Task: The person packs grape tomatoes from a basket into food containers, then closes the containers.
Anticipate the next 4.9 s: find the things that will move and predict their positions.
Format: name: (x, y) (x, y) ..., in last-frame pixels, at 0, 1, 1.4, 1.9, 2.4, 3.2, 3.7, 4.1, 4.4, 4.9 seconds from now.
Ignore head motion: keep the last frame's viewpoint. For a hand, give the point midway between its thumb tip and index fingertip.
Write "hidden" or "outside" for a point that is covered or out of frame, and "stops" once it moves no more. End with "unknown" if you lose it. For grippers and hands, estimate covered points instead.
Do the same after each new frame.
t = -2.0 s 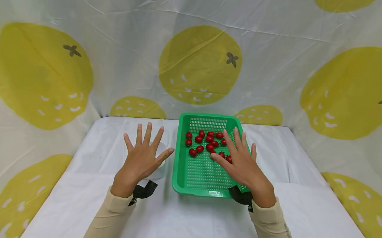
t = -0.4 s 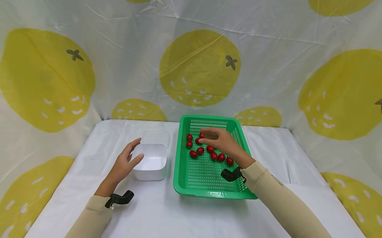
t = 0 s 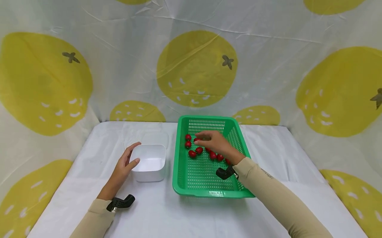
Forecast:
red grape tomato: (192, 154) (192, 154) (188, 158) (188, 159) (189, 159) (189, 153) (190, 148) (190, 143) (187, 141) (174, 141)
right hand: (199, 140) (194, 152) (193, 156) (192, 159) (192, 158) (192, 154) (194, 148) (193, 143) (190, 141) (178, 141)

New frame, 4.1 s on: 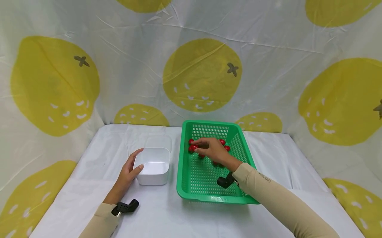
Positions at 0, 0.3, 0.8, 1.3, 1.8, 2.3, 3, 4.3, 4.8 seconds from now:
red grape tomato: (195, 147) (191, 145) (179, 145) (170, 147) (164, 152) (162, 171) hidden hidden hidden
right hand: (197, 148) (194, 145) (182, 145) (172, 147) (166, 151) (167, 155) (173, 152) (198, 144) (202, 146)

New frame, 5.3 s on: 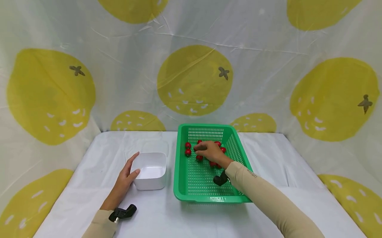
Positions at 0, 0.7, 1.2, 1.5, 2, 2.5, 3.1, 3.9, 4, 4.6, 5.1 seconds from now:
red grape tomato: (199, 157) (198, 158) (197, 160) (197, 161) (196, 160) (196, 157) (196, 150) (183, 146) (181, 146) (167, 149) (159, 152)
right hand: (199, 152) (199, 155) (199, 159) (199, 160) (198, 160) (198, 157) (199, 150) (186, 146) (184, 146) (170, 149) (161, 151)

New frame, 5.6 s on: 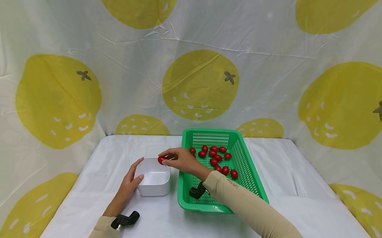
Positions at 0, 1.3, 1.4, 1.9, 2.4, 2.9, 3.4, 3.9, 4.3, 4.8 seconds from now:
red grape tomato: (162, 160) (159, 181) stops
right hand: (164, 160) (165, 160) (165, 160) (171, 156) (184, 153) (193, 149) (195, 149) (195, 150) (195, 153) (195, 158)

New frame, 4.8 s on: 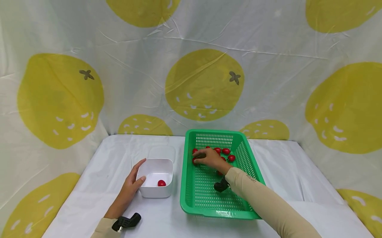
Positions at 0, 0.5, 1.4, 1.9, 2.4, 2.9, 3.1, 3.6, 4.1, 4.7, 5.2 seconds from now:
red grape tomato: (195, 161) (196, 162) (195, 159) (196, 155) (196, 151) (193, 149) (189, 149) (172, 153) (163, 158) (163, 160) (165, 173)
right hand: (198, 160) (197, 163) (198, 161) (200, 156) (200, 152) (196, 148) (192, 149) (174, 153) (165, 157) stops

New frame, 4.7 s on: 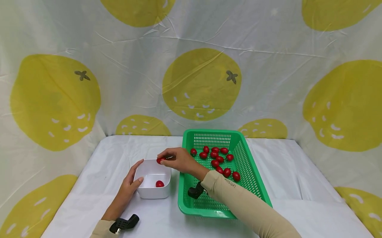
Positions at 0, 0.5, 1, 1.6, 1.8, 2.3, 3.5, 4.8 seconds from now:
red grape tomato: (160, 161) (163, 173) stops
right hand: (162, 161) (163, 161) (162, 160) (164, 157) (165, 155) (177, 150) (202, 146) (202, 158)

